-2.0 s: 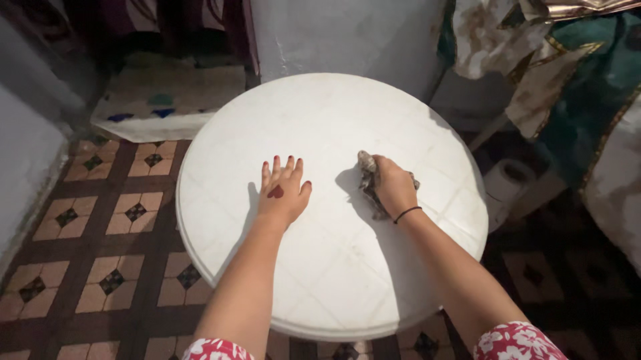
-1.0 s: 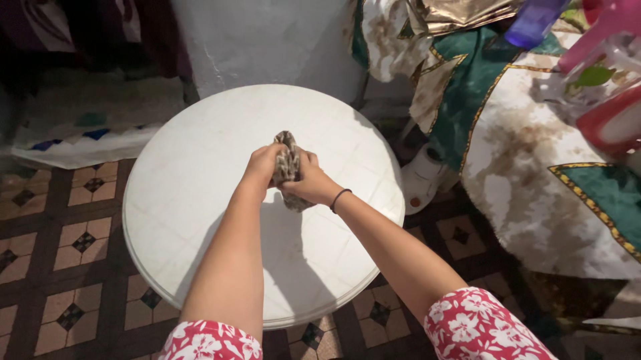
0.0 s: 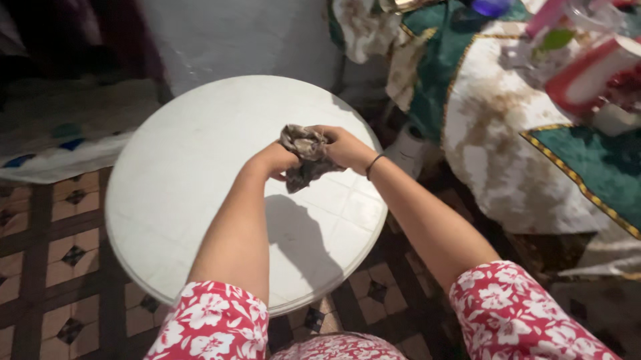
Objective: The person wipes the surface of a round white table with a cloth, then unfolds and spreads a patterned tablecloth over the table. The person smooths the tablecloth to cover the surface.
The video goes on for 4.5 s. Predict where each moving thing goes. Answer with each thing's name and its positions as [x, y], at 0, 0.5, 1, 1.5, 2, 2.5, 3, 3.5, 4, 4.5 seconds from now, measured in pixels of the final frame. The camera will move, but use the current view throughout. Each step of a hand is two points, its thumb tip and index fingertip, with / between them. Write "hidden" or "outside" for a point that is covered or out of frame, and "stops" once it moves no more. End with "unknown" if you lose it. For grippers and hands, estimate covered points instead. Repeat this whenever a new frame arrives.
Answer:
grey-brown patterned wiping cloth: [306, 155] [440, 154] [520, 150] outside outside outside outside outside hidden hidden
left hand: [301, 164]/[303, 153] [382, 147]/[386, 110] [435, 147]/[451, 108] [512, 168]/[529, 120] [571, 202]/[585, 155] [465, 157]/[492, 105] [391, 115]/[391, 73] [343, 157]/[336, 131] [337, 154]/[331, 138] [342, 160]/[332, 138]
right hand: [320, 151]/[302, 136] [457, 164]/[434, 136] [520, 165]/[514, 125] outside outside [579, 161]/[553, 121] [417, 103]/[416, 65] [351, 162]/[355, 138] [346, 170]/[352, 151] [345, 157]/[353, 156]

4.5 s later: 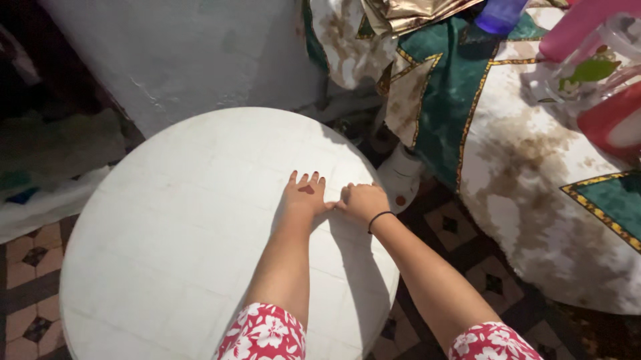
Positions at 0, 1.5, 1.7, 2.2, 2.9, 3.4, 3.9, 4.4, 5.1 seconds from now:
gold floral patterned tablecloth: [421, 12] outside outside [384, 30] [271, 217] [248, 248] [246, 262] [261, 305] [203, 227]
left hand: [336, 206]/[322, 177] [327, 207]/[322, 157] [327, 208]/[322, 158] [326, 211]/[321, 161] [214, 223]/[211, 222] [269, 267]/[248, 233] [265, 252]/[259, 214] [227, 196]/[219, 187] [143, 136]/[135, 126]
right hand: [339, 202]/[349, 198] [393, 56]/[396, 12] [398, 37]/[392, 22] [382, 74]/[376, 68] [299, 248]/[280, 233] [297, 220]/[312, 198] [278, 201]/[295, 188] [238, 263]/[264, 191] [283, 241]/[257, 215]

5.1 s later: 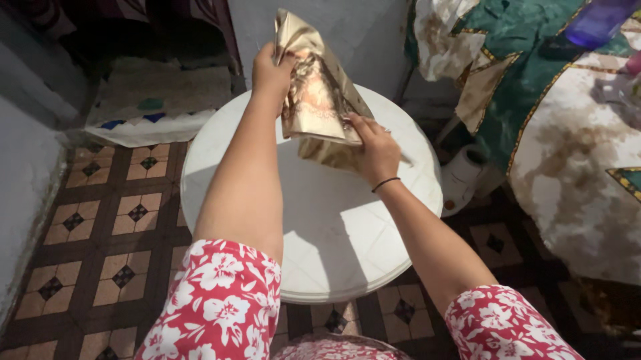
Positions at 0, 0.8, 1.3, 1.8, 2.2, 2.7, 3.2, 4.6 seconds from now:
gold floral patterned tablecloth: [322, 105] [323, 169] [317, 170] [314, 171] [313, 172] [320, 168] [314, 179] [328, 185]
left hand: [292, 56]/[287, 51] [288, 191]/[272, 162] [308, 213]/[322, 194] [282, 191]/[261, 170] [258, 176]/[247, 171] [255, 146]/[254, 150] [306, 196]/[293, 176] [267, 184]/[236, 174]
right hand: [359, 145]/[351, 116] [331, 211]/[331, 187] [333, 211]/[327, 186] [360, 180]/[376, 169] [366, 183]/[387, 173] [316, 195]/[317, 169] [332, 139]/[324, 133] [343, 189]/[346, 170]

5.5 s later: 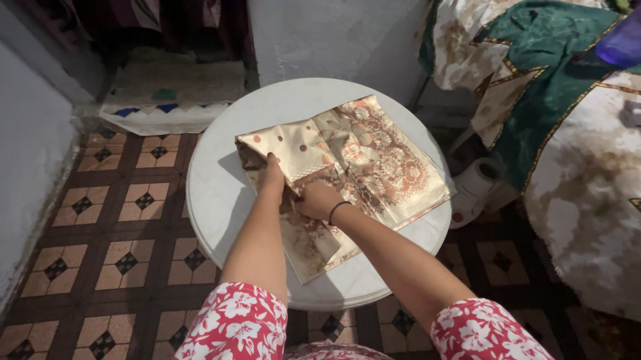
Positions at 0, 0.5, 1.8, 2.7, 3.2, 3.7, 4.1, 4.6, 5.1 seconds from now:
gold floral patterned tablecloth: [339, 178] [338, 176] [320, 152] [316, 140] [283, 87] [306, 143] [309, 146] [309, 162] [309, 174]
left hand: [273, 155]/[277, 166] [262, 156]/[269, 168] [246, 130]/[226, 117] [227, 100]/[228, 107] [204, 59]/[190, 57] [216, 175]/[189, 173] [307, 201]/[300, 187] [300, 193]/[294, 188] [310, 188]/[292, 158]
right hand: [294, 206]/[305, 204] [310, 194]/[318, 185] [384, 154]/[382, 153] [398, 169]/[398, 168] [404, 123]/[402, 126] [404, 178]/[406, 174] [346, 205]/[338, 195] [356, 213]/[360, 210] [341, 175]/[334, 161]

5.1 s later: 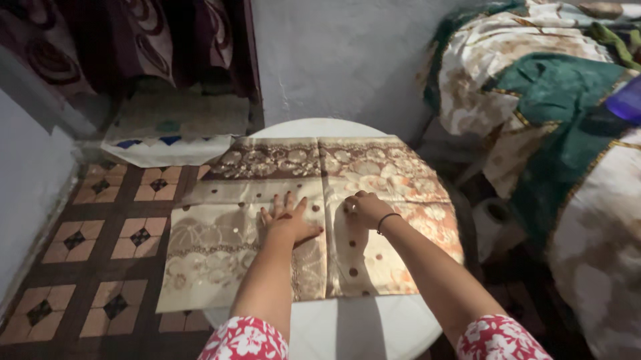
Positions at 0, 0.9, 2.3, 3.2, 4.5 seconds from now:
gold floral patterned tablecloth: [320, 215] [316, 217] [320, 228] [323, 240] [328, 257]
left hand: [322, 232]/[303, 198] [306, 236]/[291, 180] [291, 175]/[301, 157] [301, 232]/[285, 219] [327, 238]/[304, 211]
right hand: [353, 216]/[346, 201] [335, 151]/[337, 140] [348, 196]/[346, 181] [373, 327]/[370, 312] [333, 236]/[337, 206]

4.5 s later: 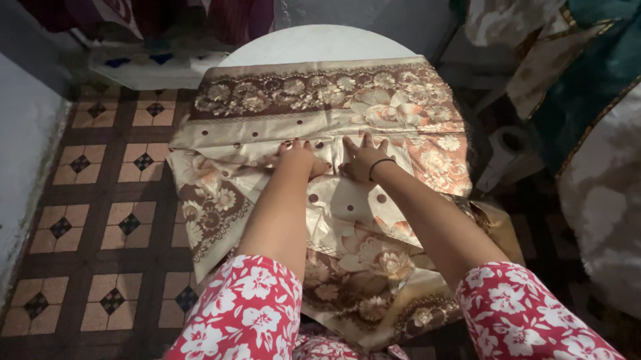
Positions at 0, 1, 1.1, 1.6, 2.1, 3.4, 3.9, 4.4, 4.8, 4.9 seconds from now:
gold floral patterned tablecloth: [333, 190] [329, 177] [333, 180] [330, 169] [338, 152] [335, 156] [329, 152] [330, 175] [326, 168] [328, 161]
left hand: [332, 169]/[308, 141] [288, 146]/[292, 143] [288, 141]/[292, 139] [290, 125]/[293, 119] [293, 92]/[290, 63] [266, 152]/[268, 142] [270, 151]/[274, 142] [283, 143]/[282, 128] [305, 140]/[295, 133] [307, 136]/[297, 132]
right hand: [339, 167]/[344, 136] [363, 144]/[361, 140] [361, 143]/[362, 141] [367, 126]/[367, 124] [376, 81]/[373, 73] [287, 265]/[285, 219] [282, 232]/[279, 215] [306, 312]/[288, 301] [331, 309]/[321, 305] [328, 284]/[320, 281]

